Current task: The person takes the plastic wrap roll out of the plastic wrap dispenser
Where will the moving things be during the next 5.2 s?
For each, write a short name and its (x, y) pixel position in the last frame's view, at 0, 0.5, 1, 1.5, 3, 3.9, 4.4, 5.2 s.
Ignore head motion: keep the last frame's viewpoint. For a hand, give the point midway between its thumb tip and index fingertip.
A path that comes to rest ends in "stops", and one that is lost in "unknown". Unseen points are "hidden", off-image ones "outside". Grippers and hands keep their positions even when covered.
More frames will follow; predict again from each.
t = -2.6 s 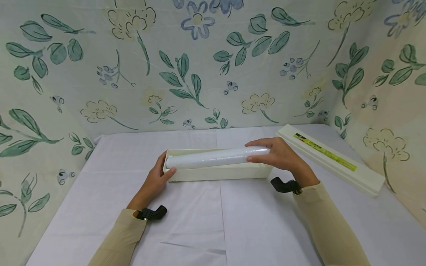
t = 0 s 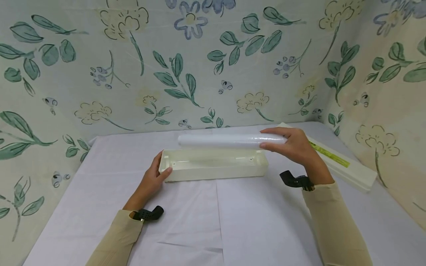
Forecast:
white plastic wrap roll: (232, 141) (240, 135) (247, 134) (252, 134) (265, 131) (271, 132) (272, 131) (275, 132)
right hand: (266, 139) (272, 135) (278, 133) (281, 132) (291, 131) (296, 131) (297, 131) (300, 131)

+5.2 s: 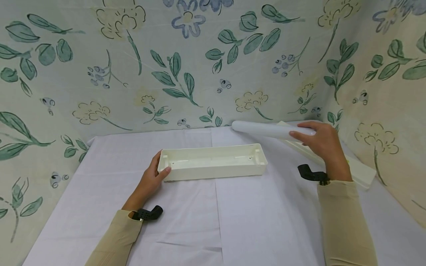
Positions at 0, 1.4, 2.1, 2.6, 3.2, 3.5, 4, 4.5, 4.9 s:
white plastic wrap roll: (274, 131) (280, 132) (279, 134) (280, 134) (280, 135) (280, 136) (280, 139) stops
right hand: (299, 130) (305, 134) (305, 138) (306, 136) (308, 139) (308, 141) (309, 146) (308, 148) (308, 149)

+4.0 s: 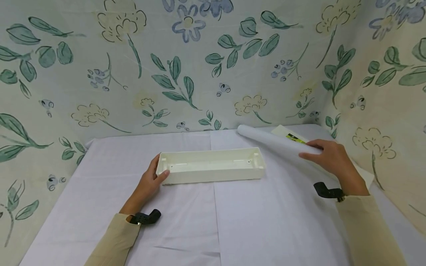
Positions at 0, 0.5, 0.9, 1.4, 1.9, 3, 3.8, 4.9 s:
right hand: (308, 150) (307, 151) (307, 153) (307, 155) (306, 157) (306, 160) stops

